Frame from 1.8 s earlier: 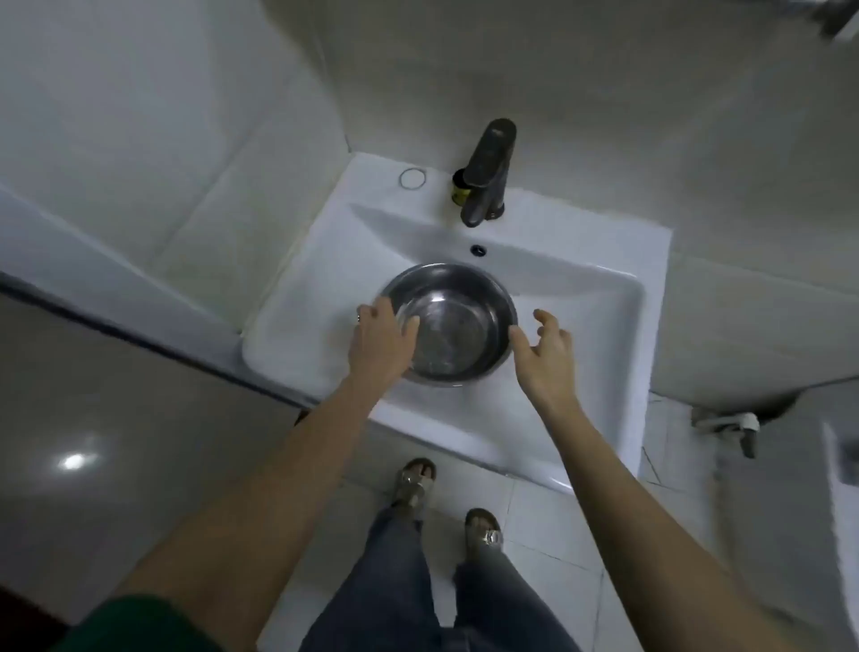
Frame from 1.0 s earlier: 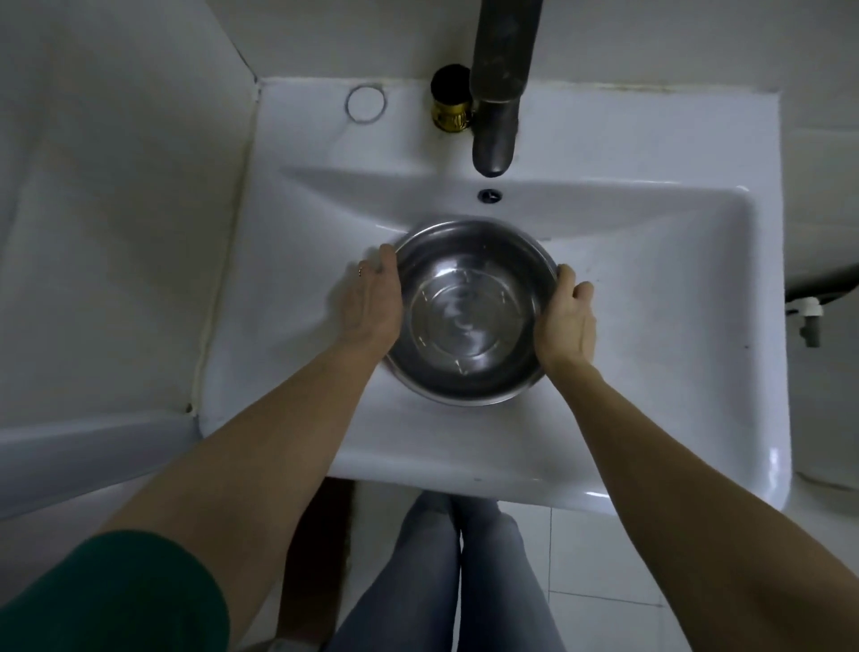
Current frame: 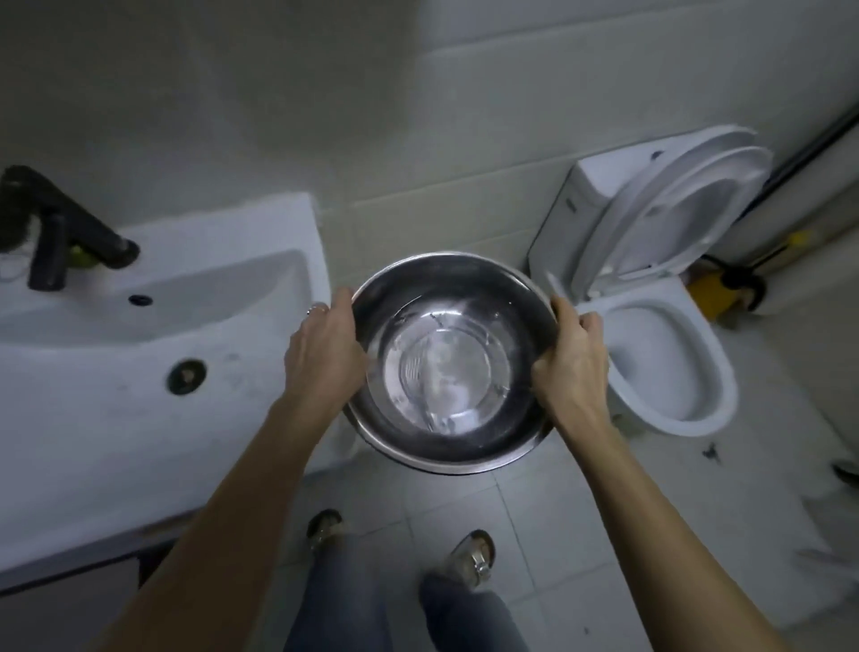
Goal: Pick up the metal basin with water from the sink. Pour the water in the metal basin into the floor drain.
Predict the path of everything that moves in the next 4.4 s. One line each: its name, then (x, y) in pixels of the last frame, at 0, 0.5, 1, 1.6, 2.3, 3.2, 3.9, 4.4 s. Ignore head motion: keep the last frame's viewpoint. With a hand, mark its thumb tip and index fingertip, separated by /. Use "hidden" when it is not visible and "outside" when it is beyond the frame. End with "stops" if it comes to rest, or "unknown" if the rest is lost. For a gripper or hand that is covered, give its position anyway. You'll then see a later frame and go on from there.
round stainless steel basin: (452, 363) (561, 363) (510, 350) (477, 375) (465, 369) stops
left hand: (340, 337)/(350, 302) (492, 329)/(489, 298) (467, 337)/(455, 298) (452, 371)/(443, 361) (438, 366)/(432, 358) (435, 361)/(431, 355) stops
right hand: (554, 347)/(555, 292) (638, 354)/(639, 324) (557, 343)/(553, 322) (505, 365)/(504, 352) (488, 355)/(489, 346) stops

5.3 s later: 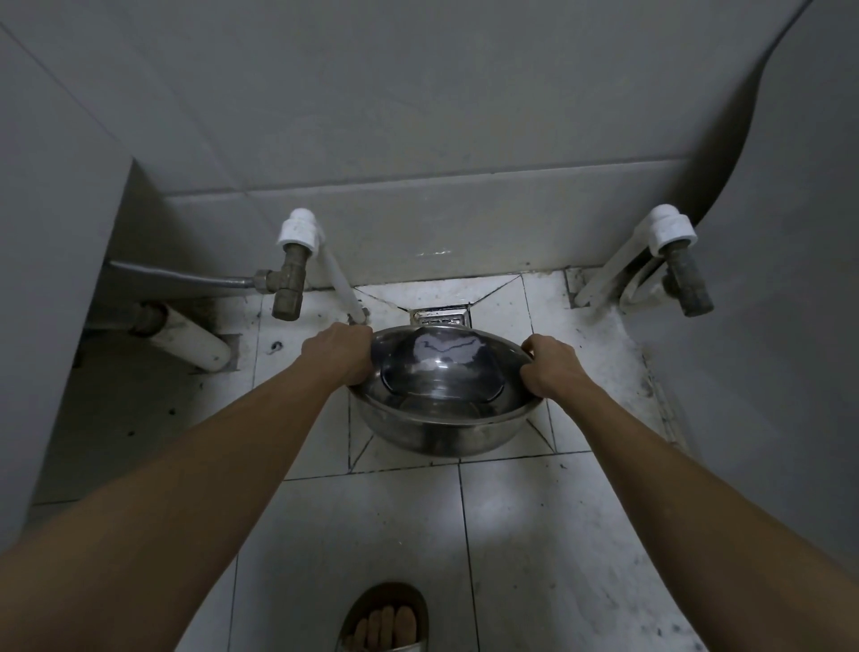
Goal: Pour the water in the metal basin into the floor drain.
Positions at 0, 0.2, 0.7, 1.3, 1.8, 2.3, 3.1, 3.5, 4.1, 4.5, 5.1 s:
round stainless steel basin: (447, 390) (447, 390) (448, 391) (448, 389) (450, 387) (451, 385) (464, 377) (464, 370) (474, 361) (481, 350) (489, 340)
left hand: (370, 361)/(364, 343) (367, 362)/(364, 346) (368, 362)/(365, 346) (368, 358)/(363, 345) (367, 354)/(364, 345) (367, 348)/(361, 346) (381, 365)/(376, 362) (387, 372)/(381, 376) (406, 382)/(400, 393) (415, 382)/(409, 392) (426, 386)/(419, 397)
right hand: (523, 367)/(523, 350) (523, 366)/(524, 352) (527, 364)/(526, 351) (524, 361)/(523, 348) (528, 357)/(525, 344) (528, 351)/(523, 341) (536, 321)/(536, 325) (539, 306)/(535, 308) (544, 290)/(537, 291) (530, 277)/(528, 280) (529, 259)/(522, 261)

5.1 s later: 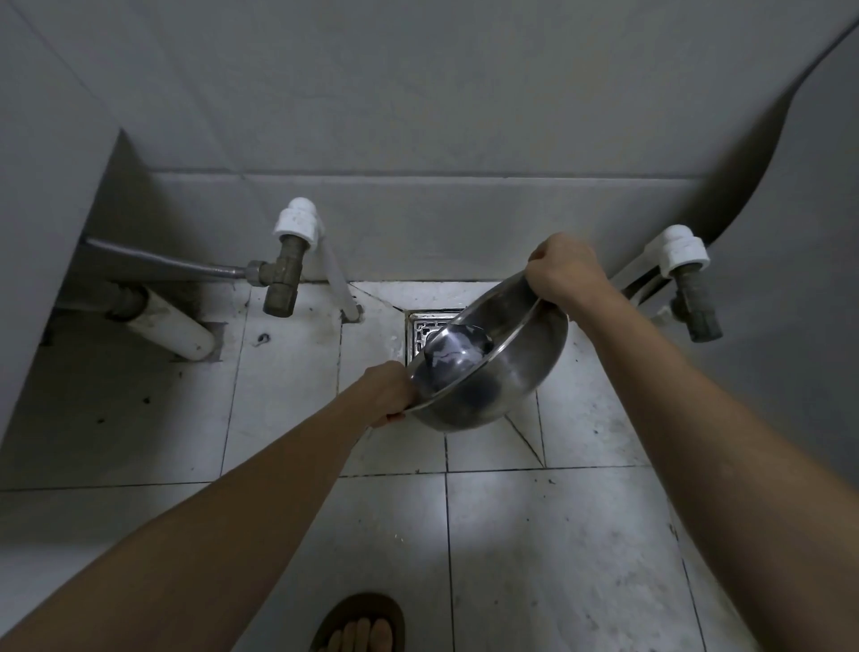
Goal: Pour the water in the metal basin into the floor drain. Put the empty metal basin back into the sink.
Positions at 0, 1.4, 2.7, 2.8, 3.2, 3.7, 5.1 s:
round stainless steel basin: (489, 350) (485, 331) (449, 323) (452, 324) (487, 304) hidden hidden
left hand: (419, 392)/(411, 404) (436, 389)/(438, 403) unknown
right hand: (536, 269)/(527, 270) (488, 230)/(481, 219) (388, 223)/(379, 222) (395, 220)/(382, 218) (471, 155)/(458, 134) unknown

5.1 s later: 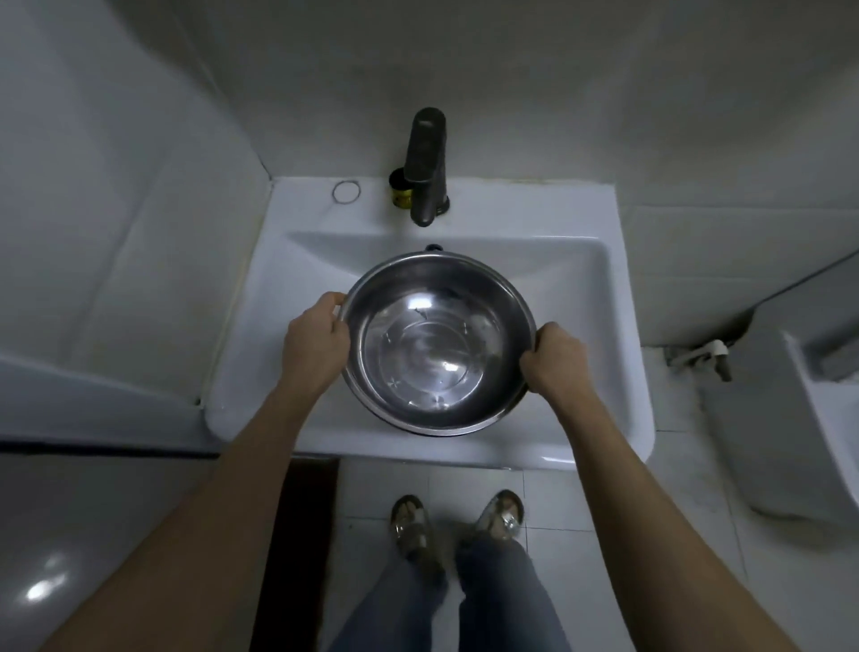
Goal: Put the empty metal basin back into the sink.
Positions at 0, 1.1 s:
round stainless steel basin: (438, 343) (422, 334)
right hand: (537, 359)/(536, 349) (490, 346)/(494, 334)

